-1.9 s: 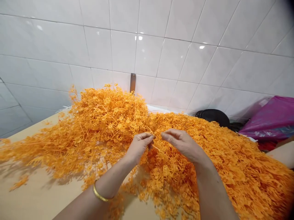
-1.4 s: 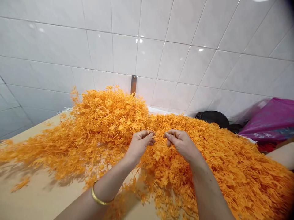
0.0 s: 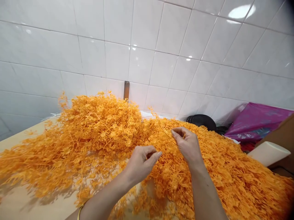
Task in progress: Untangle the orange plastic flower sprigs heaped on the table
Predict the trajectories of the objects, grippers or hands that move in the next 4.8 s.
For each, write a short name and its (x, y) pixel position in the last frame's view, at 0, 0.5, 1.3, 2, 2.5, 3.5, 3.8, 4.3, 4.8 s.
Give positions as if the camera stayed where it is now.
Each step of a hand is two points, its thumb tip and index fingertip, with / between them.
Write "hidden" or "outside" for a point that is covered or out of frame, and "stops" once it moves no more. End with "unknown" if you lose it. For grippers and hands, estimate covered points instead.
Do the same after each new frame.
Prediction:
orange plastic flower sprig: (161, 144) (147, 166) (150, 161) (147, 162) (141, 165) (140, 166) (144, 165) (143, 162) (141, 162)
left hand: (160, 152)/(157, 162) (149, 142)/(146, 141) (146, 141)/(146, 142) (142, 138)/(142, 138) (142, 140)/(141, 142) (139, 137)/(142, 137) (140, 138)/(140, 137) (140, 138)/(141, 137) (139, 140)/(140, 138)
right hand: (172, 131)/(171, 133) (161, 146)/(157, 146) (156, 141)/(156, 145) (151, 137)/(155, 147) (144, 138)/(148, 147) (141, 153)/(140, 151) (145, 148)/(144, 146) (146, 149)/(151, 147) (149, 147)/(150, 145)

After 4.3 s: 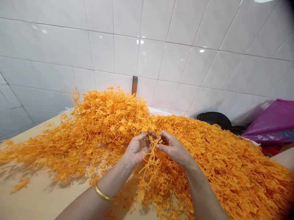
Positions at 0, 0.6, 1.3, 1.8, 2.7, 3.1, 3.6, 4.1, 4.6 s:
left hand: (148, 134)/(150, 133) (148, 136)/(149, 134) (147, 135)/(148, 134) (145, 132)/(145, 131) (149, 133)/(150, 133) (150, 136)/(149, 135) (154, 138)/(150, 140) (157, 139)/(155, 137) (153, 134)/(153, 139)
right hand: (155, 145)/(160, 144) (158, 143)/(160, 142) (157, 147)/(155, 142) (165, 139)/(169, 141) (160, 137)/(157, 142) (157, 133)/(162, 143) (173, 133)/(172, 130) (158, 138)/(162, 142) (161, 134)/(163, 141)

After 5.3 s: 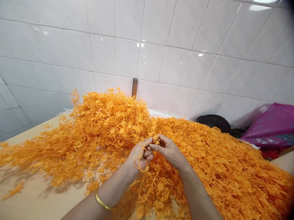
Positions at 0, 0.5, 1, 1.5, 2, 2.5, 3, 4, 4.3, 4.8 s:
orange plastic flower sprig: (146, 161) (144, 160) (144, 160) (149, 164) (152, 167) (156, 170) (160, 177) (162, 180) (162, 179) (164, 184)
left hand: (152, 137)/(149, 143) (147, 137)/(148, 138) (147, 132)/(146, 135) (159, 139)/(154, 143) (158, 138)/(157, 144) (163, 141)/(165, 143) (164, 144)/(165, 151) (168, 151)/(159, 160) (169, 153)/(164, 163) (171, 158)/(157, 166)
right hand: (152, 145)/(154, 144) (151, 150)/(157, 157) (165, 158)/(157, 152) (162, 141)/(162, 140) (162, 136)/(162, 142) (166, 132)/(168, 141) (182, 129)/(181, 134) (183, 127)/(181, 135) (174, 132)/(170, 136) (191, 126)/(190, 133)

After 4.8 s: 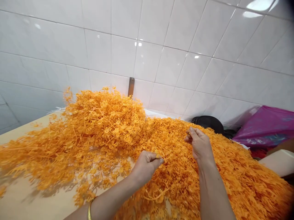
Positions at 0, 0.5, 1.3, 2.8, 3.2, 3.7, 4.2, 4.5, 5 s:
orange plastic flower sprig: (157, 185) (154, 177) (122, 155) (140, 142) (141, 138) (143, 136) (130, 142) (136, 141) (142, 139)
left hand: (165, 158)/(150, 166) (163, 155)/(153, 164) (126, 119)/(129, 121) (139, 129)/(144, 130) (138, 126)/(142, 127) (136, 126)/(140, 128) (130, 128)/(132, 130) (134, 128)/(138, 130) (135, 127)/(139, 129)
right hand: (185, 126)/(184, 132) (156, 138)/(160, 147) (128, 171)/(130, 171) (141, 147)/(145, 137) (144, 142)/(145, 128) (149, 135)/(151, 141) (124, 176)/(126, 190) (161, 136)/(159, 128) (145, 142)/(150, 149)

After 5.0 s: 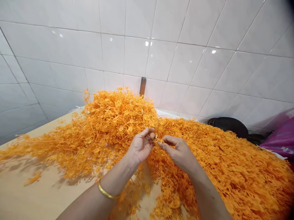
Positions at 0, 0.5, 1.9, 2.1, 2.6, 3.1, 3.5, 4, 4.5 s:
orange plastic flower sprig: hidden hidden (166, 143) (164, 143) (159, 134) (164, 141) (159, 135) (150, 123) (156, 132)
left hand: (149, 127)/(153, 130) (150, 129)/(153, 132) (161, 136)/(164, 145) (160, 134)/(163, 143) (157, 133)/(159, 137) (161, 134)/(162, 142) (154, 129)/(159, 136) (147, 125)/(150, 131) (150, 130)/(149, 136)
right hand: (160, 143)/(166, 151) (174, 133)/(174, 141) (166, 148)/(161, 149) (163, 147)/(162, 148) (190, 128)/(193, 136) (167, 146)/(165, 150) (172, 134)/(180, 144) (215, 127)/(213, 132) (164, 143)/(161, 131)

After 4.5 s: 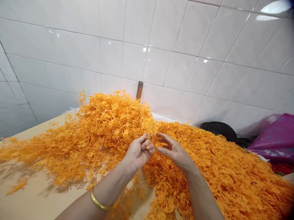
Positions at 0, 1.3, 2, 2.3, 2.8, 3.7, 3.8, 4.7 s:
orange plastic flower sprig: (152, 136) (153, 136) (153, 136) (152, 136) (151, 137) (151, 142) stops
left hand: (146, 134)/(145, 139) (160, 144)/(156, 148) (159, 142)/(159, 146) (162, 144)/(161, 147) (161, 149)/(160, 150) (163, 153)/(162, 157) stops
right hand: (159, 146)/(157, 135) (161, 143)/(161, 143) (165, 137)/(166, 144) (165, 135)/(167, 143) (173, 135)/(170, 135) (184, 135)/(183, 136) (174, 137)/(173, 140) (191, 131)/(190, 136)

